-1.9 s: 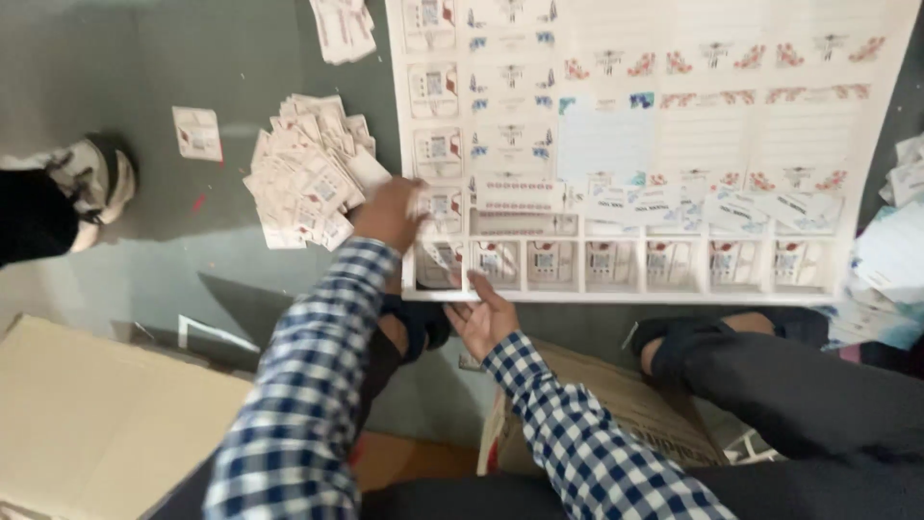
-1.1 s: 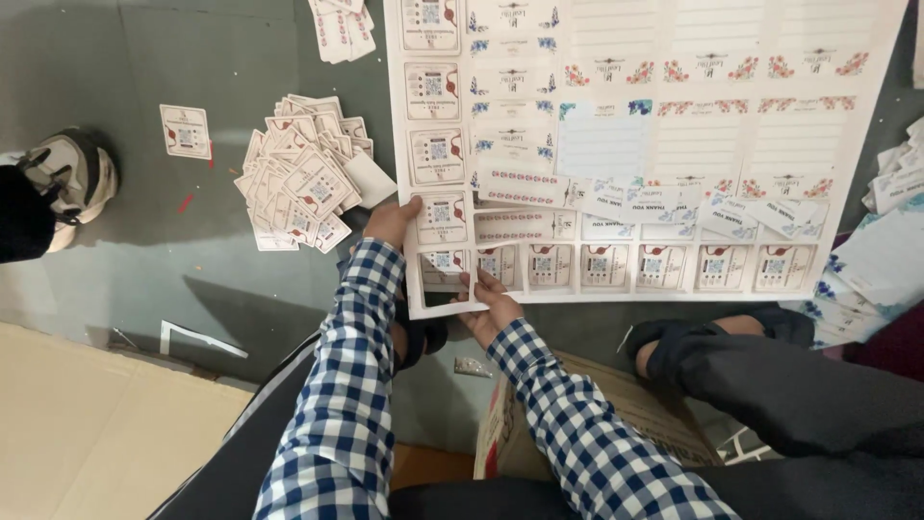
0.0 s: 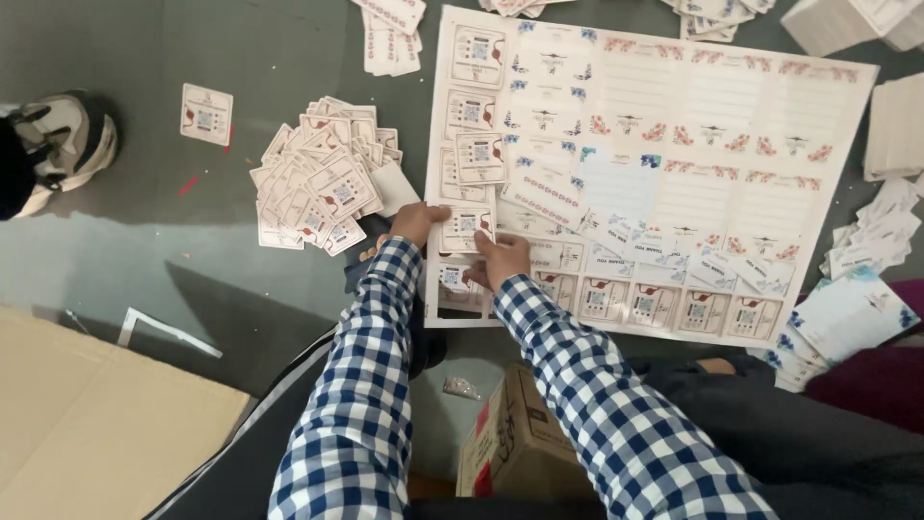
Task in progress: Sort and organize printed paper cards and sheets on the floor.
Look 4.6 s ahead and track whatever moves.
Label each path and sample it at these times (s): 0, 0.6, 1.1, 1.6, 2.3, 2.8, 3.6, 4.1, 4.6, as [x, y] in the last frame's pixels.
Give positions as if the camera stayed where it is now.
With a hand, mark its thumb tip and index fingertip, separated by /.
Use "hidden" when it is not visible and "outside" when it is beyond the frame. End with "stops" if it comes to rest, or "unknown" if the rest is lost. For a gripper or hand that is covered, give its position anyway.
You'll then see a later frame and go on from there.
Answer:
large die-cut printed card sheet: [638, 181] [638, 172] [640, 175] [628, 178] [639, 182] [653, 194] [647, 196] [653, 181] [664, 188]
square QR code card: [468, 231] [465, 229] [468, 228] [454, 250] [410, 216] [359, 201] hidden hidden hidden
left hand: [445, 206]/[444, 215] [437, 192]/[432, 212] [437, 193]/[430, 213] [428, 193]/[423, 208] [404, 209]/[416, 204] [349, 197]/[361, 206] [456, 243]/[430, 215] [684, 263]/[700, 227] [663, 243]/[680, 235]
right hand: [476, 233]/[490, 240] [472, 245]/[494, 234] [474, 244]/[490, 233] [475, 256]/[473, 245] [473, 302]/[470, 303] [516, 310]/[504, 307] [648, 321]/[636, 312] stops

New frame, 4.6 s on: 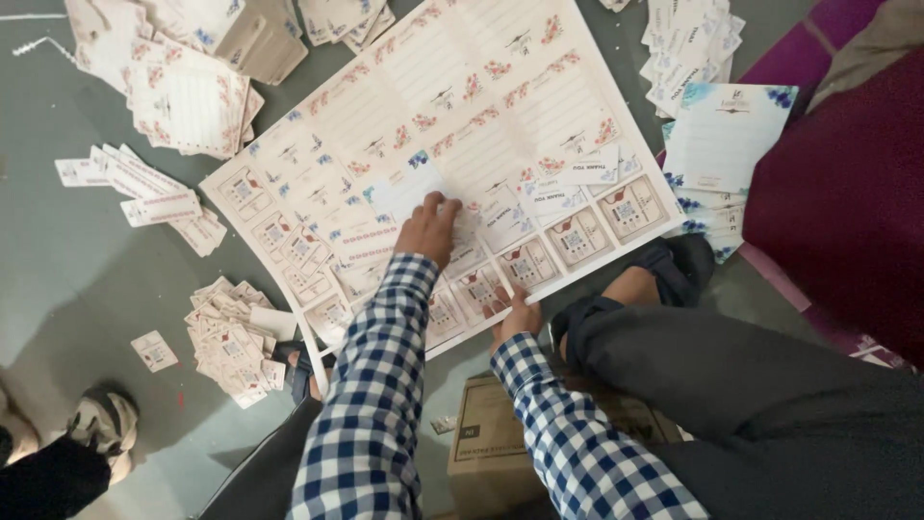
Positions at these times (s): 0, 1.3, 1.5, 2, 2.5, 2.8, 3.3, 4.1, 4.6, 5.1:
bunch of small thank-you cards: [465, 228] [487, 213] [489, 210] [489, 212] [470, 185] [532, 189] [538, 195] [542, 201] [531, 185] [518, 184]
left hand: [442, 228]/[454, 209] [495, 229]/[479, 212] [493, 227]/[470, 206] [493, 232]/[474, 209] [474, 194]/[462, 182] [539, 205]/[519, 182] [544, 213]/[522, 174] [549, 212]/[531, 180] [535, 190]/[522, 162] [521, 185]/[518, 173]
right hand: [519, 285]/[513, 280] [528, 273]/[518, 249] [575, 281]/[511, 251] [520, 235]/[503, 234] [531, 237]/[527, 222] [588, 222]/[550, 213] [559, 213]/[544, 206] [571, 209]/[539, 206] [547, 213]/[542, 208] [540, 214]/[537, 201]

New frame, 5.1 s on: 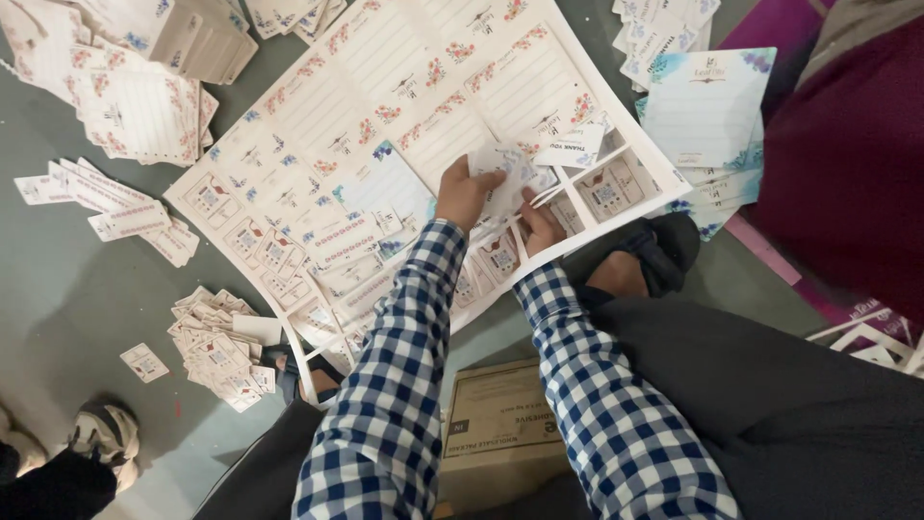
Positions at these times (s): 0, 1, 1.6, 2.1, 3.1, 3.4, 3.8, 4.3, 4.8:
large die-cut printed card sheet: [422, 170] [428, 172] [423, 169] [428, 170] [419, 165] [413, 169] [419, 164] [421, 146] [413, 147]
bunch of small thank-you cards: [504, 173] [531, 176] [525, 179] [532, 183] [382, 202] [389, 268] [369, 279] stops
left hand: [501, 176]/[499, 164] [527, 196]/[503, 159] [525, 194]/[510, 165] [521, 197]/[524, 184] [397, 220]/[385, 195] [391, 273]/[383, 256] [373, 282]/[364, 266] [370, 290]/[362, 276] [371, 291]/[363, 280]
right hand: [525, 204]/[522, 191] [537, 207]/[536, 188] [529, 206]/[520, 194] [552, 186]/[537, 173] [559, 203]/[518, 196] [469, 251]/[466, 241] [457, 251]/[459, 229] [440, 271]/[455, 239] [452, 264]/[456, 220]

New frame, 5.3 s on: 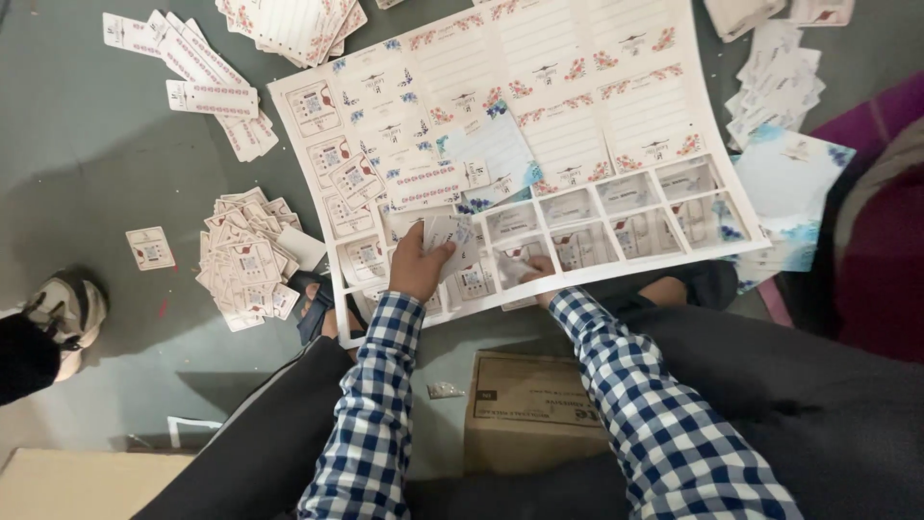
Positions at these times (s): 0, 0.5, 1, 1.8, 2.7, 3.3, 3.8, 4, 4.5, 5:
large die-cut printed card sheet: [513, 142] [480, 145] [480, 145] [518, 156] [527, 164] [499, 125] [501, 136] [496, 134] [496, 133] [480, 131]
bunch of small thank-you cards: [450, 241] [527, 298] [520, 273] [779, 55] stops
long tag with red pattern: [429, 183] hidden hidden hidden hidden [452, 154] [427, 174] [434, 162] [336, 123] [209, 86]
left hand: [450, 243]/[439, 227] [518, 308]/[509, 284] [510, 293]/[487, 261] [753, 157]/[700, 108] [517, 306]/[527, 283] [427, 180]/[428, 141] [406, 183]/[402, 172] [425, 206]/[406, 177] [340, 164]/[330, 159] [388, 186]/[360, 160]
right hand: [520, 280]/[527, 264] [551, 294]/[541, 279] [536, 254]/[519, 262] [589, 230]/[559, 242] [574, 260]/[560, 246] [552, 264]/[545, 258] [551, 266]/[548, 265] [550, 266]/[545, 265] [550, 265]/[546, 264] [529, 279]/[526, 271]

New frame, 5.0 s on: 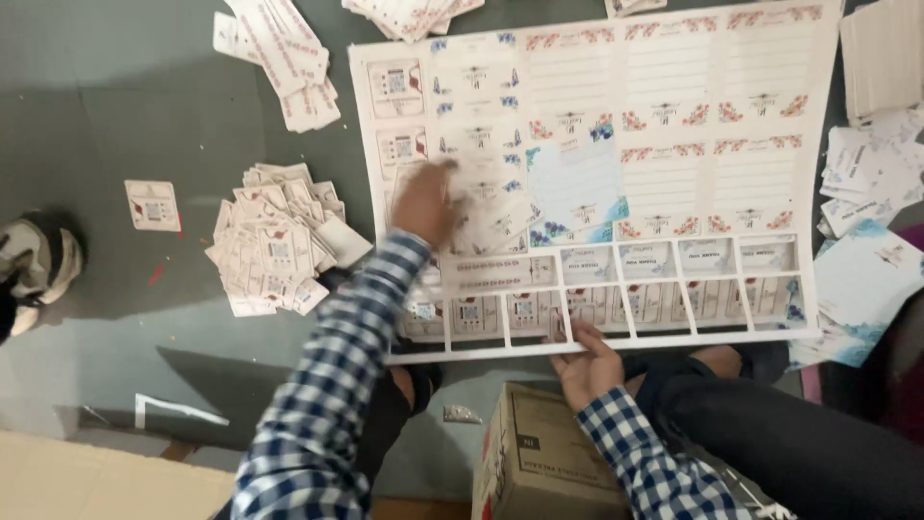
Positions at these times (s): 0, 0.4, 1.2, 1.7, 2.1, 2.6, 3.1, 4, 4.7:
large die-cut printed card sheet: [595, 176] [597, 180] [596, 183] [583, 183] [584, 187] [594, 187] [618, 168] [564, 164] [540, 180]
white card with blue floral corners: [494, 224] [518, 222] [502, 198] [476, 182] [450, 149] outside hidden hidden hidden
bunch of square QR code cards: [421, 184] [421, 184] [421, 184] [421, 184] [421, 184] [421, 184] [421, 184] [431, 195] [423, 212]
left hand: [458, 197]/[434, 162] [497, 232]/[489, 211] [485, 209]/[482, 181] [454, 191]/[445, 159] [426, 159]/[415, 134] [616, 27]/outside [373, 290]/[375, 255] [415, 186]/[416, 167] [409, 225]/[391, 191]
right hand: [583, 329]/[580, 320] [574, 336]/[572, 326] [586, 327]/[578, 329] [582, 334]/[582, 332] [582, 336]/[580, 332] [580, 340]/[580, 338] [549, 338]/[538, 330] [554, 351]/[545, 349] [572, 355]/[567, 353]

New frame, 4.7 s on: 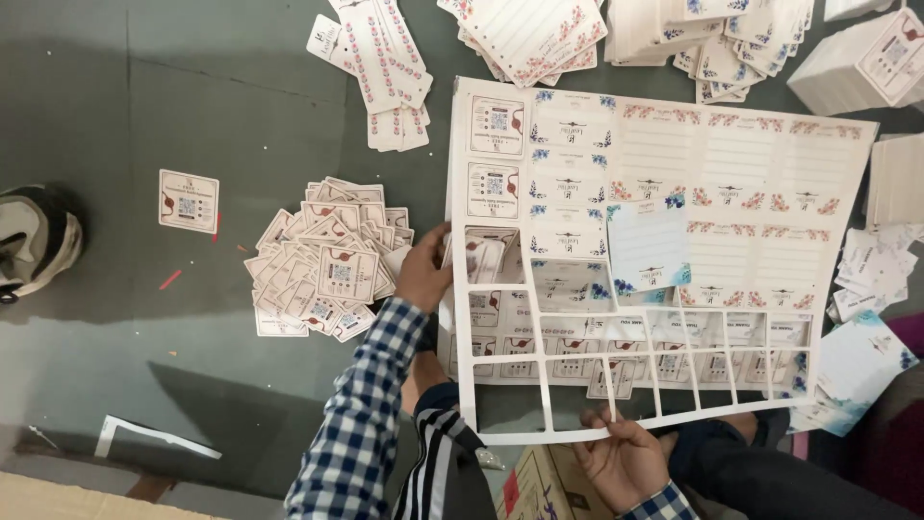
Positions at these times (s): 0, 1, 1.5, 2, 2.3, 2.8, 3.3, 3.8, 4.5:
large die-cut printed card sheet: [653, 257] [642, 254] [658, 248] [659, 238] [668, 244] [663, 245] [662, 236] [659, 239] [656, 225]
bunch of square QR code cards: [484, 254] [486, 194] [506, 190] [476, 205] [481, 205] [478, 104] [528, 110] [530, 107] [526, 93]
left hand: [472, 265]/[454, 226] [475, 186]/[453, 176] [495, 191]/[475, 164] [470, 162]/[487, 164] [486, 205]/[492, 180] [484, 107]/[483, 97] [515, 104]/[498, 106] [524, 106]/[516, 106] [513, 103]/[510, 110]
right hand: [611, 421]/[606, 418] [590, 422]/[574, 416] [512, 289]/[532, 248] [489, 256]/[499, 196] [490, 251]/[497, 197] [482, 250]/[501, 200] [503, 197]/[520, 175] [541, 160]/[576, 98] [538, 118]/[553, 93]

